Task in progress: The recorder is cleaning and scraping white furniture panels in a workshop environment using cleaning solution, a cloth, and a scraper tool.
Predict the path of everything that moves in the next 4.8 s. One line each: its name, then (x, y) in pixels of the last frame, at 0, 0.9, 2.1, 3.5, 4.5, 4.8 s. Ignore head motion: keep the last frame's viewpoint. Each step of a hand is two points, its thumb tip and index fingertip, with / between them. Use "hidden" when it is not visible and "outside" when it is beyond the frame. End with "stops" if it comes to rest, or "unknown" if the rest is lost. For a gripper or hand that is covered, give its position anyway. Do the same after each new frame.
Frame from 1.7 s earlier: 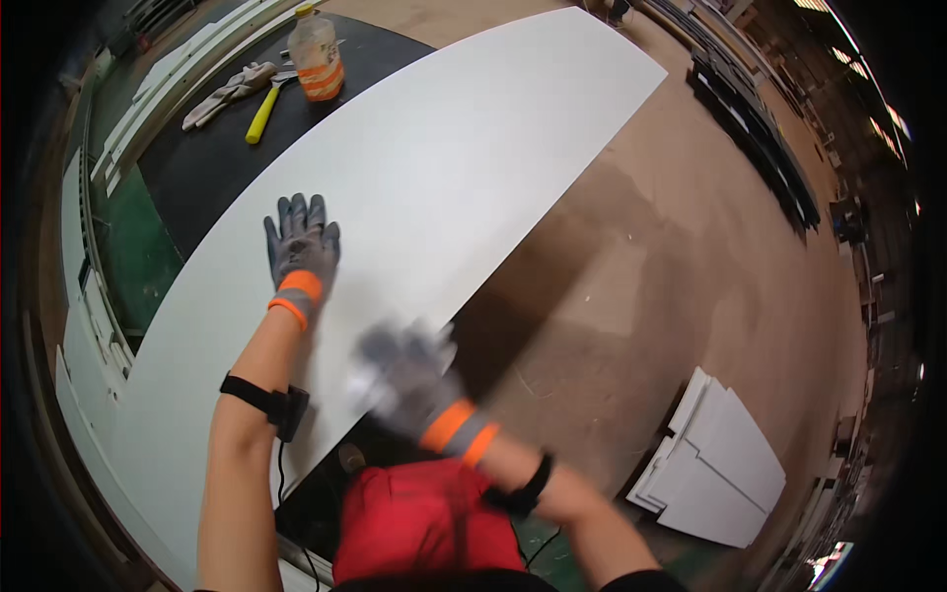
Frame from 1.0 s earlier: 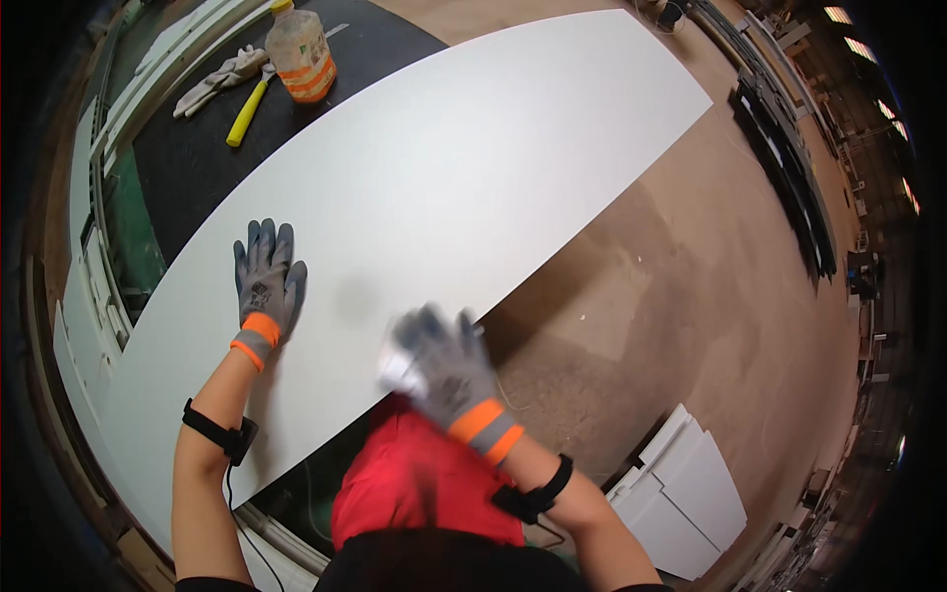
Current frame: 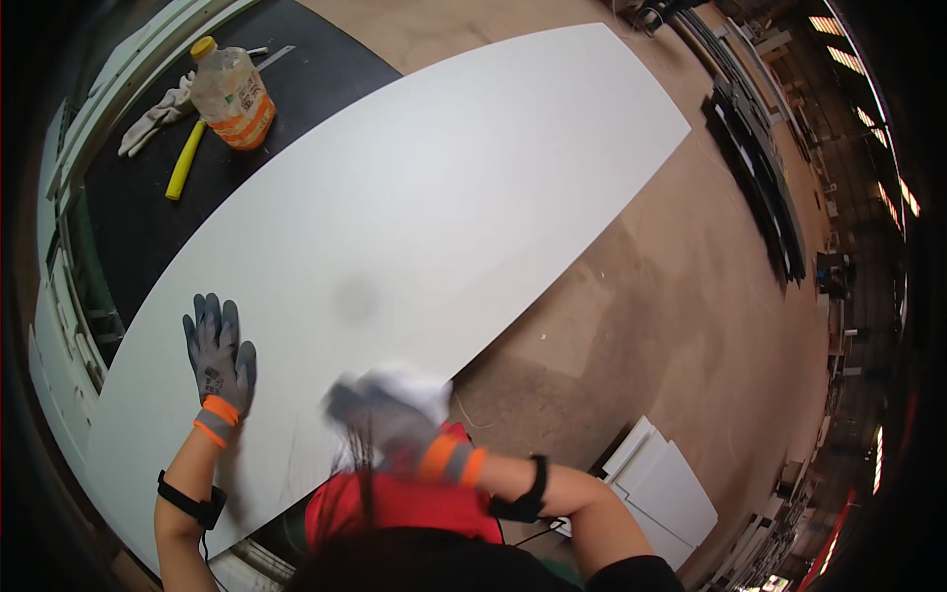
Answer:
white cleaning cloth: (400, 406) (501, 325) (658, 119) (634, 128) (673, 143) (707, 158)
left hand: (233, 352)/(218, 310) (380, 130)/(374, 99) (406, 133)/(393, 102) (410, 137)/(393, 106) unknown
right hand: (349, 442)/(333, 398) (496, 347)/(469, 304) (640, 121)/(654, 113) (602, 110)/(610, 94) (669, 141)/(676, 147) (701, 150)/(690, 163)

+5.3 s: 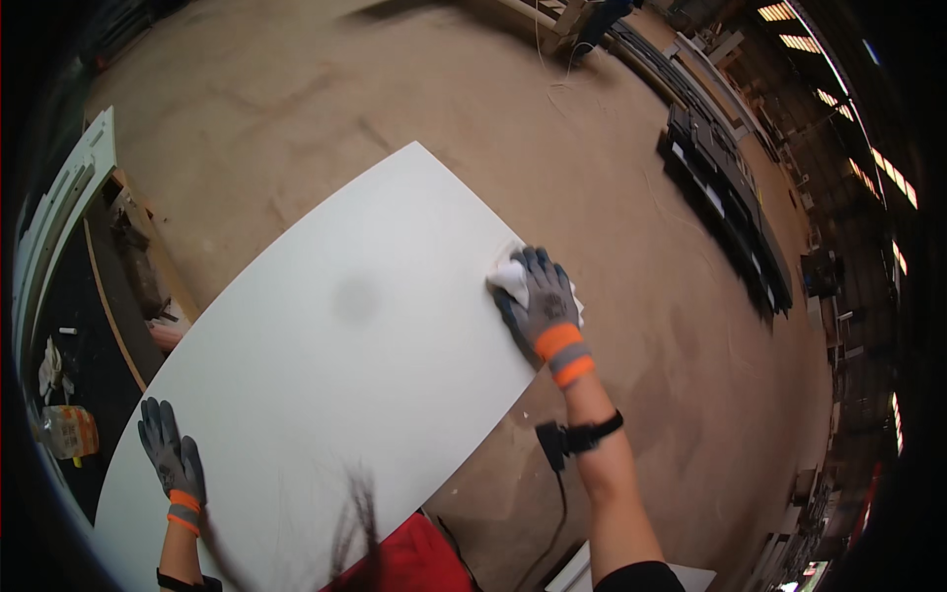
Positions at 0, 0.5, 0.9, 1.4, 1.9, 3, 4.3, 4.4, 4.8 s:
long white panel with hinge holes: (281, 451) (281, 451) (281, 451) (281, 451) (281, 451) (191, 529) (99, 478) (100, 474) (110, 490)
white cleaning cloth: (521, 281) (518, 252) (492, 228) (199, 332) (490, 220) (373, 537) (291, 410) (274, 396) (300, 355)
left hand: (187, 439)/(163, 403) (187, 441)/(165, 404) (188, 453)/(164, 410) (192, 440)/(161, 403) outside outside unknown
right hand: (503, 293)/(523, 257) (502, 267)/(525, 233) (476, 239)/(505, 204) (178, 354)/(179, 299) (475, 216)/(470, 219) (381, 531)/(366, 507) (305, 389)/(279, 354) (290, 370)/(262, 358) (281, 332)/(302, 331)

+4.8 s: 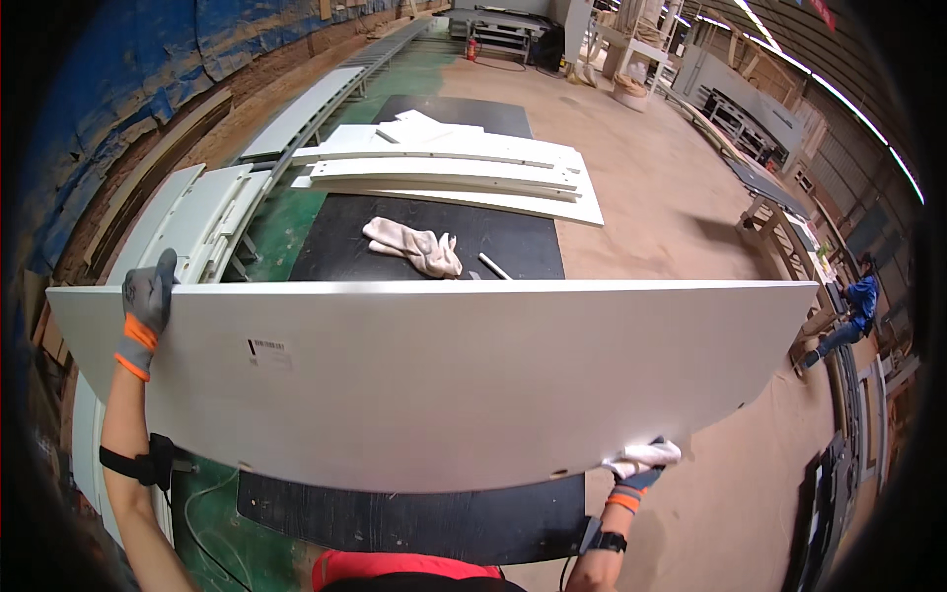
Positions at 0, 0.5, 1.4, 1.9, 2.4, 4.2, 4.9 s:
long white panel with hinge holes: (392, 385) (409, 460) (405, 482) (393, 473) (389, 459) stops
white cleaning cloth: (642, 456) (649, 544) (638, 581) outside outside (455, 499) (371, 523)
left hand: (165, 258)/(166, 284) (248, 310)/(235, 325) (227, 302)/(235, 307) (278, 354)/(296, 332) (397, 473)/(408, 451) outside (239, 525)/(221, 505)
right hand: (648, 437)/(655, 445) (668, 533)/(663, 531) (669, 586)/(655, 569) outside outside (485, 534)/(479, 504) (344, 556)/(335, 517)

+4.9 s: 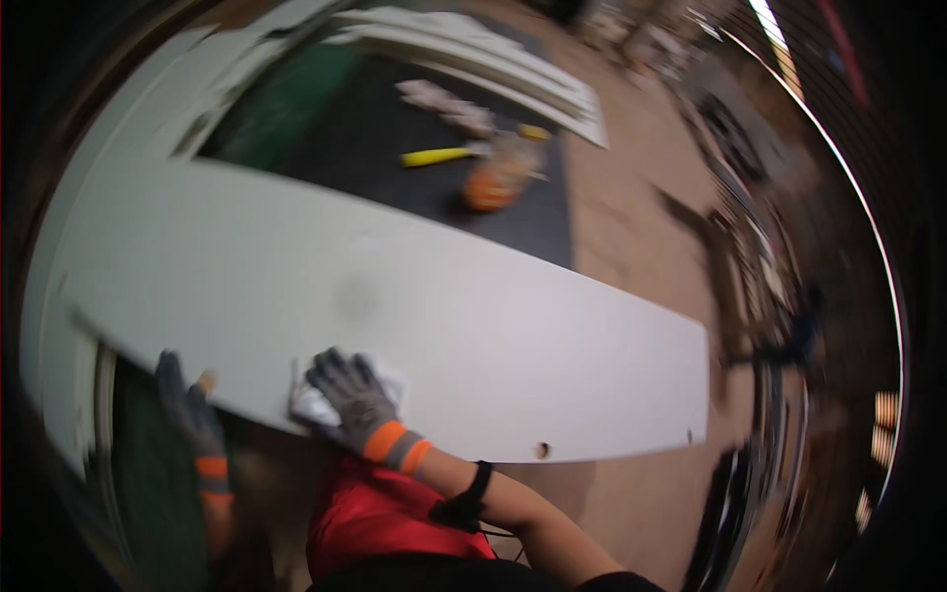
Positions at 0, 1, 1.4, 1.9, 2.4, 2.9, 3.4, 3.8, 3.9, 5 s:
long white panel with hinge holes: (363, 318) (363, 318) (363, 318) (363, 318) (363, 318) (363, 318) (373, 345) (391, 354) (401, 354) (398, 332)
white cleaning cloth: (343, 392) (570, 294) (576, 285) (692, 413) (673, 321) (502, 142) (510, 148) (510, 148) (510, 148) hidden
left hand: (193, 390)/(174, 363) (522, 339)/(519, 303) unknown
right hand: (317, 426)/(312, 374) (596, 299)/(602, 276) (606, 290)/(613, 272) (702, 401)/(695, 411) (717, 311)/(696, 301) (517, 148)/(519, 110) (589, 237)/(598, 226) (580, 299)/(588, 269) (581, 296)/(587, 265) (412, 432)/(379, 396)

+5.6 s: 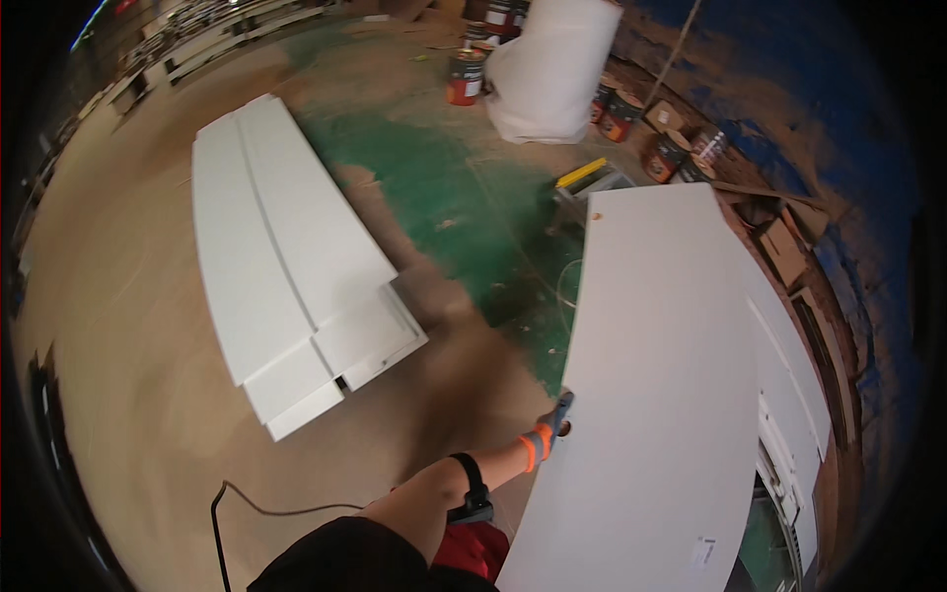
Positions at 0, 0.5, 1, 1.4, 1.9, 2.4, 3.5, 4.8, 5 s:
long white panel with hinge holes: (629, 540) (628, 389) (582, 247) (514, 125) (456, 91) (407, 77) (330, 46) (281, 163) (287, 167)
left hand: (554, 390)/(553, 399) (531, 266)/(530, 265) (467, 167)/(477, 182) (392, 125)/(416, 129) (341, 171)/(353, 171) (336, 159)/(349, 163) (309, 148)/(311, 154) (360, 179)/(357, 194) (360, 176)/(362, 190)
right hand: (700, 570)/(724, 561) (721, 563)/(743, 557) unknown

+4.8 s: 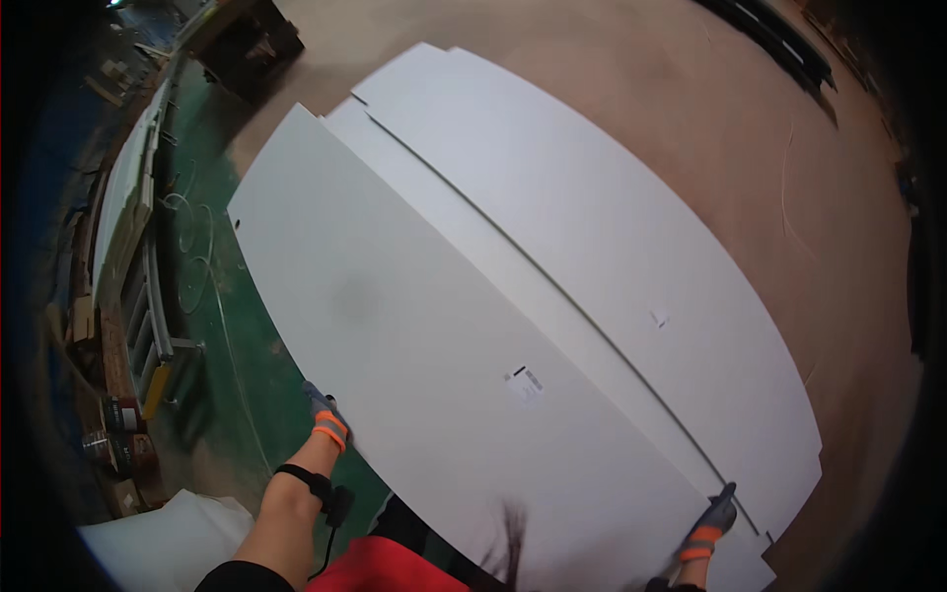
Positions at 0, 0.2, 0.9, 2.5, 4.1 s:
long white panel with hinge holes: (481, 437) (468, 434) (511, 447) (519, 420) (520, 416)
left hand: (302, 384)/(327, 376) (301, 388)/(321, 384) (317, 388)/(328, 400) (363, 374)/(385, 388) (392, 394)/(412, 402)
right hand: (734, 485)/(708, 507) (715, 481)/(691, 502) (717, 494)/(702, 500) outside/(579, 589) (549, 545)/(530, 524)

